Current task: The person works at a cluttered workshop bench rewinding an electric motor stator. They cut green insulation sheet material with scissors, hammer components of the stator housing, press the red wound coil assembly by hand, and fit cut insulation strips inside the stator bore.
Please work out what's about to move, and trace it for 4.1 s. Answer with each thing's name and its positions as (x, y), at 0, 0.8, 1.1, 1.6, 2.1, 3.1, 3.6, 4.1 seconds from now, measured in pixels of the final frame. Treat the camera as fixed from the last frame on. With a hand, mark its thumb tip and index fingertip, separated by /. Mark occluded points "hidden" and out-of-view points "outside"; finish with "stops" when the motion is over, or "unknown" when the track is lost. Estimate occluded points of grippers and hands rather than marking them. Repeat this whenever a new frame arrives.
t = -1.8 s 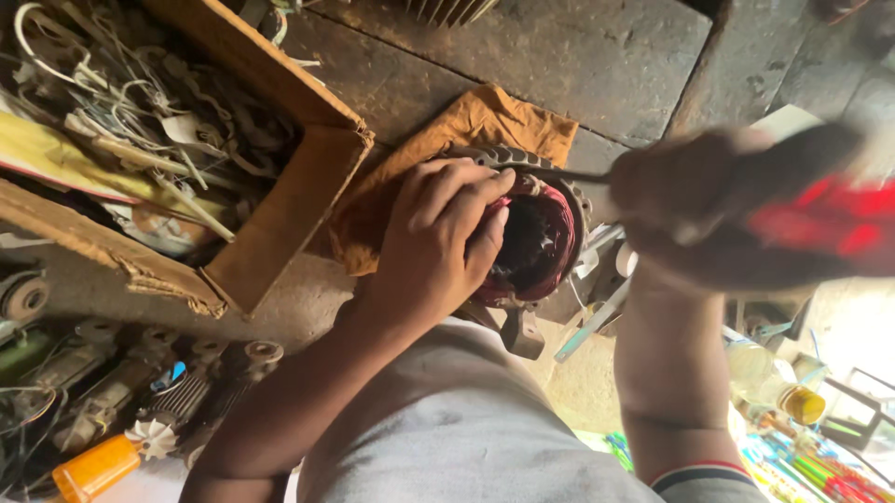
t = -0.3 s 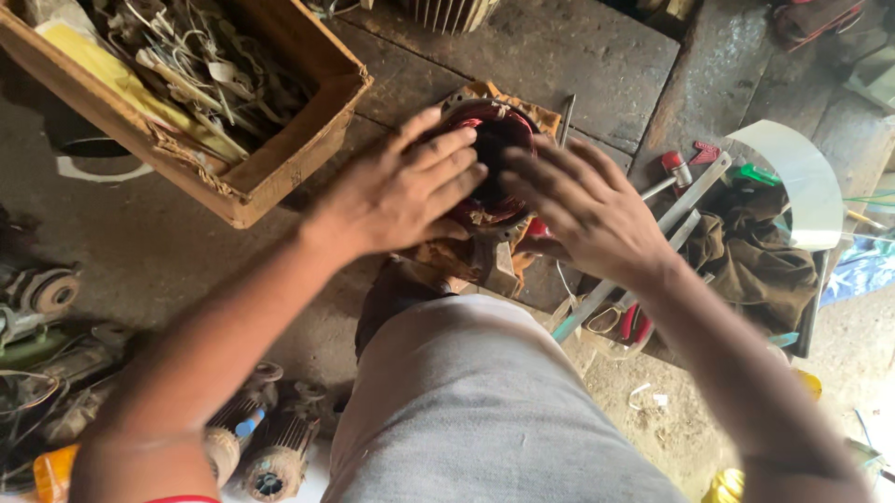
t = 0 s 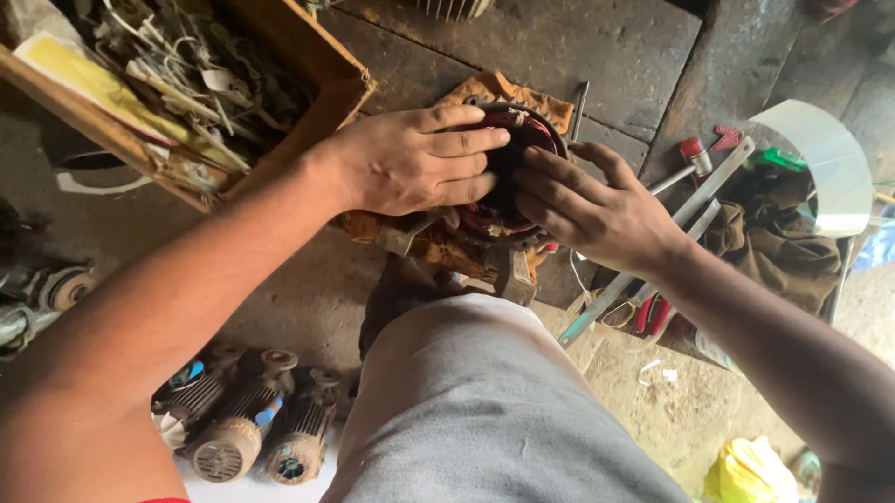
motor stator with red coils: (503, 175) (503, 191) (504, 191) (508, 202) (515, 204) (504, 197) (471, 172) (517, 152)
left hand: (464, 186)/(480, 174) (471, 188)/(483, 184) (449, 195)/(435, 168) (460, 194)/(448, 181) (478, 193)/(453, 187) (478, 217)/(452, 203) (480, 252)/(495, 220) (502, 233)/(513, 201)
right hand: (549, 216)/(521, 194) (550, 225)/(522, 202) (585, 192)/(577, 170) (554, 196)/(557, 189) (558, 191)/(543, 190) (539, 204)/(538, 187) (508, 299)/(541, 233) (535, 289)/(539, 251)

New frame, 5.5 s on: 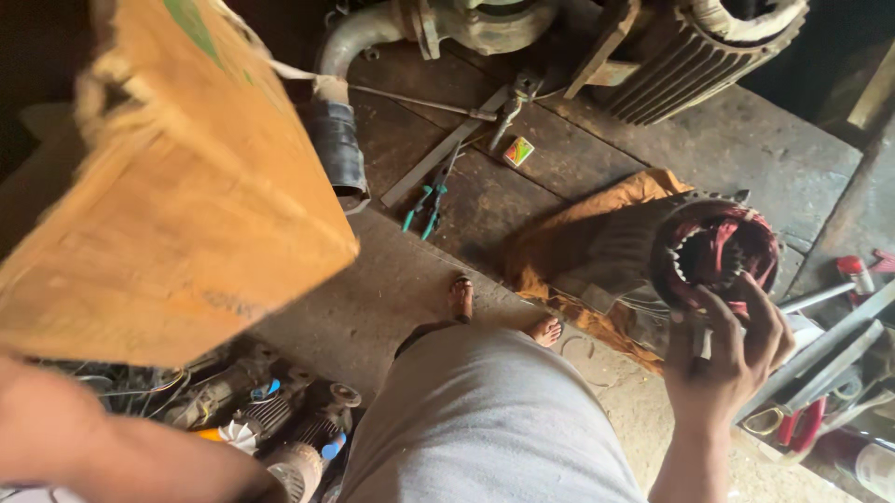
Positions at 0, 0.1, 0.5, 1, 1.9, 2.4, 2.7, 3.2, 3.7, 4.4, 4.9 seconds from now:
cardboard box of scraps: hidden hidden (419, 131) (487, 192) stops
large brass-handled scissors: (818, 384) (818, 384) (818, 384) (818, 384) (818, 384) (818, 384) (818, 384) (818, 384) (818, 384) (818, 384) (846, 376)
steel ruler: (811, 352) (811, 352) (811, 352) (811, 352) (839, 309) hidden hidden hidden (840, 327) stops
right hand: (680, 308)/(696, 296) (677, 308)/(696, 296) (655, 308)/(692, 289) (675, 366)/(713, 353) (754, 387)/(791, 355) (666, 324)/(675, 298) unknown

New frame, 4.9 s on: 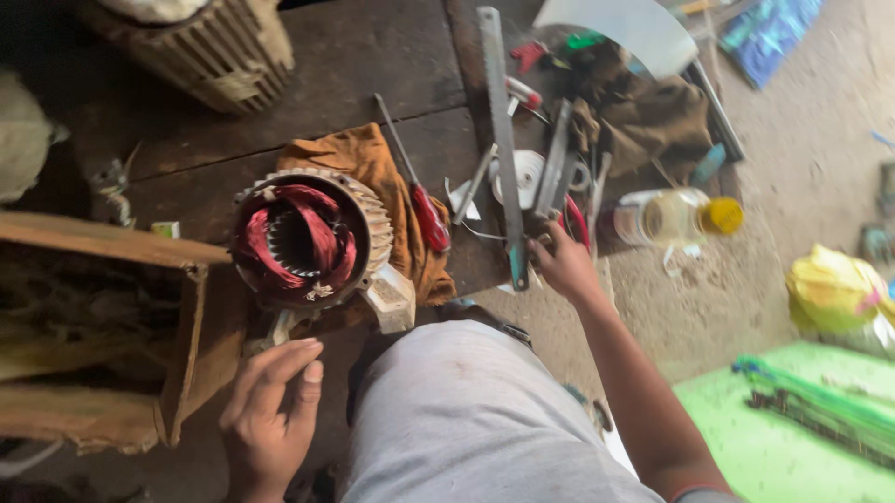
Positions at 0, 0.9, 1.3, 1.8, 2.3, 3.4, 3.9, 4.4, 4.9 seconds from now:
cardboard box of scraps: (105, 335) (46, 322) (35, 337) (150, 328) stops
large brass-handled scissors: (550, 182) (549, 188) (505, 196) (498, 228) (473, 280) (293, 84) hidden hidden hidden
left hand: (317, 364)/(313, 348) (184, 392)/(150, 386) (83, 456)/(80, 440) (211, 459)/(199, 457) (258, 423)/(255, 410) (307, 453)/(301, 444) (484, 480)/(483, 480) (484, 443)/(483, 437) (387, 498)/(387, 494)
right hand: (528, 242)/(540, 223) (547, 213)/(544, 218) (507, 220)/(505, 224) (499, 259)/(499, 242) (503, 352)/(497, 337) (308, 73)/(276, 118) unknown

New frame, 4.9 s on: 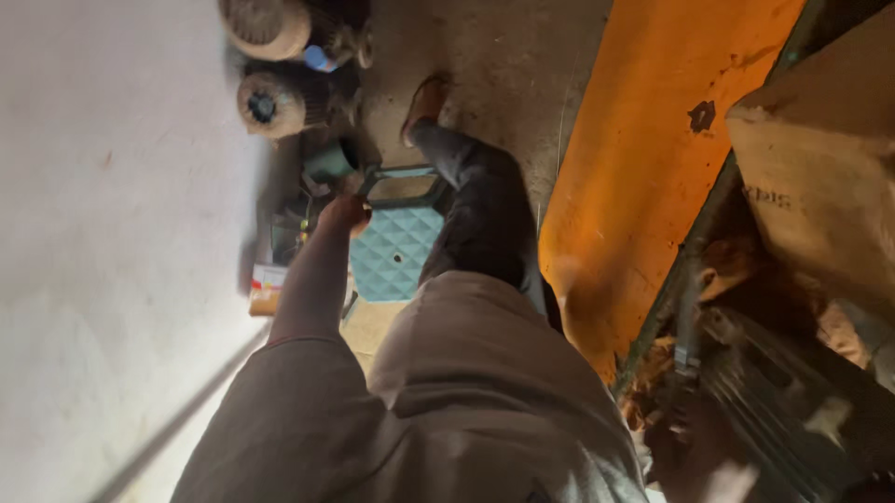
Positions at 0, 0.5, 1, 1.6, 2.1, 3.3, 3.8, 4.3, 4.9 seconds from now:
large brass-handled scissors: hidden (521, 248) (553, 223) (522, 233) (624, 497) outside outside outside outside
curled green insulation sheet: (329, 161) (329, 161) (321, 172) (404, 115) (533, 356) outside outside outside outside
left hand: (378, 200)/(375, 191) (355, 133)/(353, 134) (365, 94)/(362, 88) (407, 116)/(438, 116) (609, 430)/(659, 438) outside outside outside outside
right hand: (670, 391)/(678, 392) (509, 259)/(514, 264) (524, 239)/(529, 238) (503, 265)/(517, 251) outside outside outside outside outside

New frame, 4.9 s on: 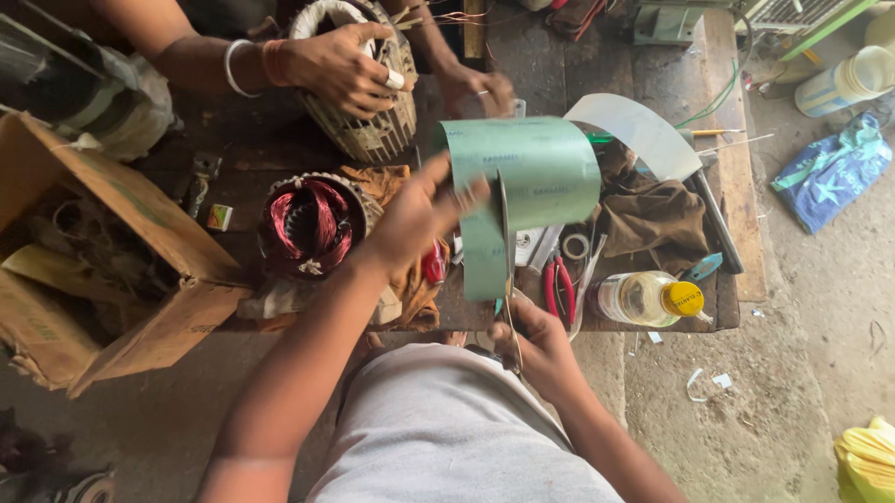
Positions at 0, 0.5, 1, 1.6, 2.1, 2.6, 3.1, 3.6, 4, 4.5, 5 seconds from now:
large brass-handled scissors: (506, 272) (510, 265) (515, 252) (518, 242) (492, 226) (505, 236) (515, 255) (531, 256) (513, 273) (524, 272) (529, 267)
curled green insulation sheet: (520, 175) (517, 163) (531, 197) (528, 146) (496, 150) (507, 166) (519, 159) (541, 194) (518, 149) (535, 164) (548, 195)
left hand: (482, 193)/(483, 148) (491, 214)/(473, 139) (496, 258)/(481, 186) (483, 224)/(457, 134) (461, 176)/(454, 119) (476, 215)/(463, 146) (484, 219)/(461, 134) (504, 259)/(488, 177) (467, 190)/(443, 121) (489, 239)/(469, 148) (497, 255)/(499, 185)
right hand: (492, 329)/(486, 312) (502, 332)/(492, 314) (506, 320)/(491, 301) (499, 329)/(493, 293) (491, 345)/(487, 329) (491, 340)/(483, 311) (500, 338)/(496, 296) (520, 323)/(503, 304) (501, 341)/(494, 325) (504, 331)/(497, 321) (513, 326)/(504, 320)

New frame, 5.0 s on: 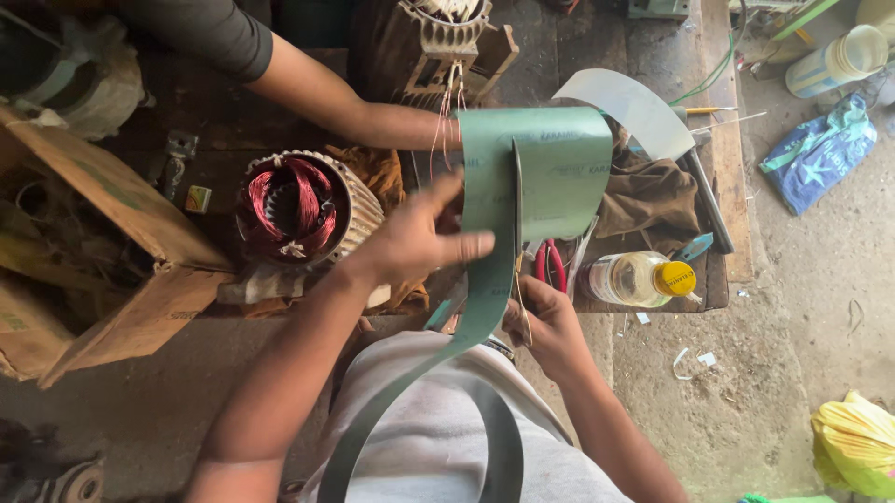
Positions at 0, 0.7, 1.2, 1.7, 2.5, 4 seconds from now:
large brass-handled scissors: (519, 245) (519, 221) (515, 208) (521, 228) (459, 235) hidden
curled green insulation sheet: (538, 170) (549, 168) (546, 167) (537, 116) stops
long green insulation strip: hidden hidden (549, 351) (446, 308) (292, 147) (306, 151)
left hand: (486, 230)/(488, 158) (484, 224)/(465, 135) (483, 206)/(483, 158) (249, 127)/(244, 110) (267, 220)/(234, 174) (247, 250)/(248, 237)
right hand: (503, 304)/(494, 299) (495, 302)/(488, 288) (505, 250)/(496, 254) (535, 263)/(545, 256) (349, 210)/(330, 187) (357, 234)/(318, 212)

